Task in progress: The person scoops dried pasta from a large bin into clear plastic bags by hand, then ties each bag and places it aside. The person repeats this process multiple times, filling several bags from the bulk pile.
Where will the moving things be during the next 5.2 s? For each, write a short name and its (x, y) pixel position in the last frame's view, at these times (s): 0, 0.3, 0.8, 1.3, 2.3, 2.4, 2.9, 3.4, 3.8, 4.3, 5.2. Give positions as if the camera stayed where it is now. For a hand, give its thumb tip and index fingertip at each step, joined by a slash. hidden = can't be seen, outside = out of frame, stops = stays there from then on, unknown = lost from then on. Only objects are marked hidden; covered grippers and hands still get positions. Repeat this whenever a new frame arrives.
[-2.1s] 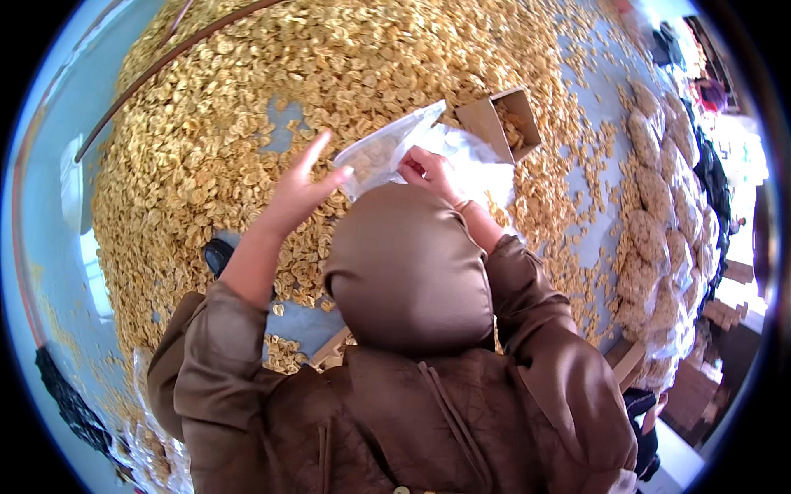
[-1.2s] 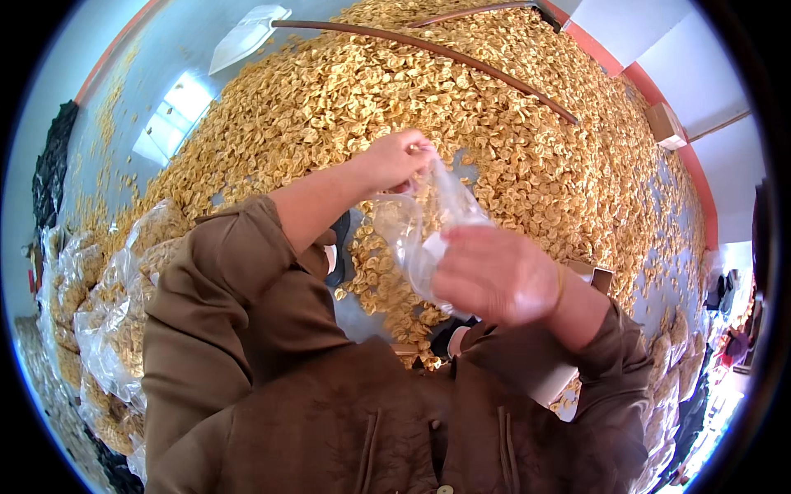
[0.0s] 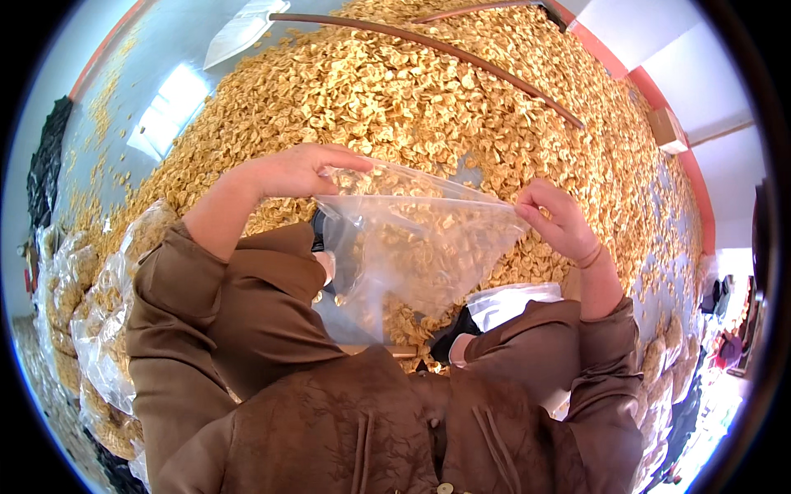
clear plastic zip bag: (414, 247) (414, 250) (443, 250) (375, 229) (381, 259) (374, 255) (370, 273) (378, 250) (359, 264) (372, 255) (370, 249)
left hand: (336, 194)/(375, 168) (369, 198)/(398, 166) (235, 210)/(225, 223) (273, 127)/(272, 133) (345, 173)/(343, 165) (387, 176)/(392, 166) (351, 229)/(354, 231) (366, 198)/(372, 199) (364, 203)/(370, 203) (350, 206)/(365, 205) (338, 209)/(354, 206)
right hand: (523, 208)/(527, 209) (481, 209)/(480, 182) (446, 221)/(443, 222) (353, 224)/(345, 222) (373, 234)/(369, 228) (378, 226)/(376, 223) (372, 279)/(375, 281) (462, 157)/(497, 157) (363, 216)/(379, 209) (371, 264)/(369, 258) (355, 235)/(354, 235)

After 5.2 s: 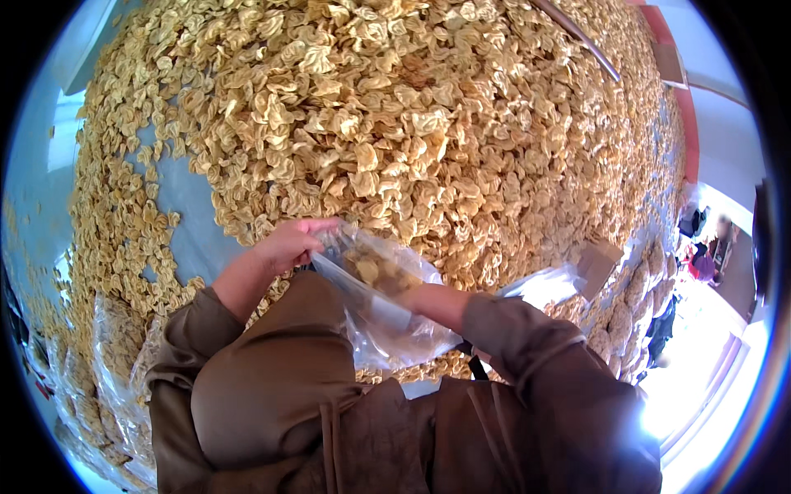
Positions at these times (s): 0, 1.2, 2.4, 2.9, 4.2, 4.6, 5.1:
clear plastic zip bag: (383, 296) (389, 300) (402, 319) (371, 308) (437, 275) stops
left hand: (320, 251)/(336, 225) (330, 257)/(356, 227) (344, 282)/(371, 250) (325, 259)/(340, 226) (410, 213)/(422, 193) (422, 200)/(434, 178) (428, 178)/(431, 164)
right hand: (361, 289)/(353, 273) (421, 80)/(419, 63) (636, 267)/(632, 268) (354, 320)/(347, 309) (508, 184)/(532, 167) (479, 245)/(471, 222) (465, 187)/(467, 161)

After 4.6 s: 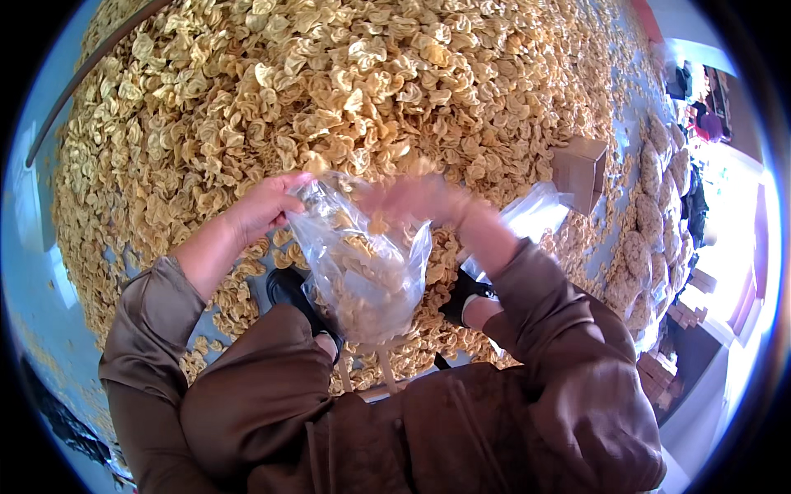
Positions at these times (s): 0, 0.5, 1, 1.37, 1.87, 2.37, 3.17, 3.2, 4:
clear plastic zip bag: (365, 262) (364, 266) (366, 256) (365, 261) (365, 273) (340, 251) (338, 261) (337, 260) (317, 265)
left hand: (305, 206)/(320, 174) (305, 181)/(313, 164) (299, 195)/(311, 170) (302, 191)/(312, 167) (300, 235)/(318, 205) (265, 204)/(280, 177) (260, 230)/(275, 197) (260, 229)/(276, 196) (241, 264)/(251, 228)
right hand: (399, 217)/(389, 195) (335, 173)/(329, 145) (457, 131)/(492, 125) (359, 165)/(367, 111) (394, 308)/(374, 294) (281, 171)/(256, 127) (328, 132)/(334, 92) (325, 124)/(327, 85) (235, 126)/(246, 96)

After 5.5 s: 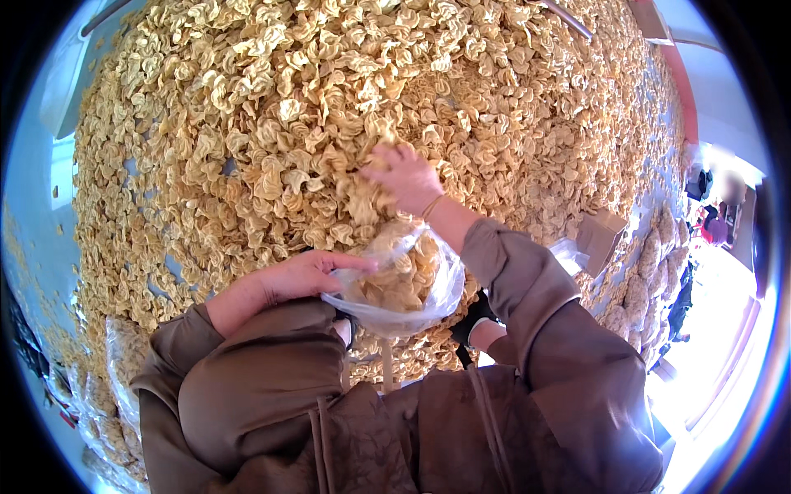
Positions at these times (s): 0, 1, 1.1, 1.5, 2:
clear plastic zip bag: (395, 278) (414, 375) (419, 367) (416, 378) (413, 436)
handful of dried pasta: hidden (426, 230) (433, 225) (406, 371) hidden
left hand: (338, 292)/(375, 268) (371, 400)/(411, 370) (376, 387)/(405, 343) (371, 387)/(395, 341) (342, 480)/(360, 453)
right hand: (387, 203)/(363, 169) (428, 249)/(417, 221) (437, 241)/(437, 212) (413, 380)/(394, 370) (414, 325)/(407, 288)

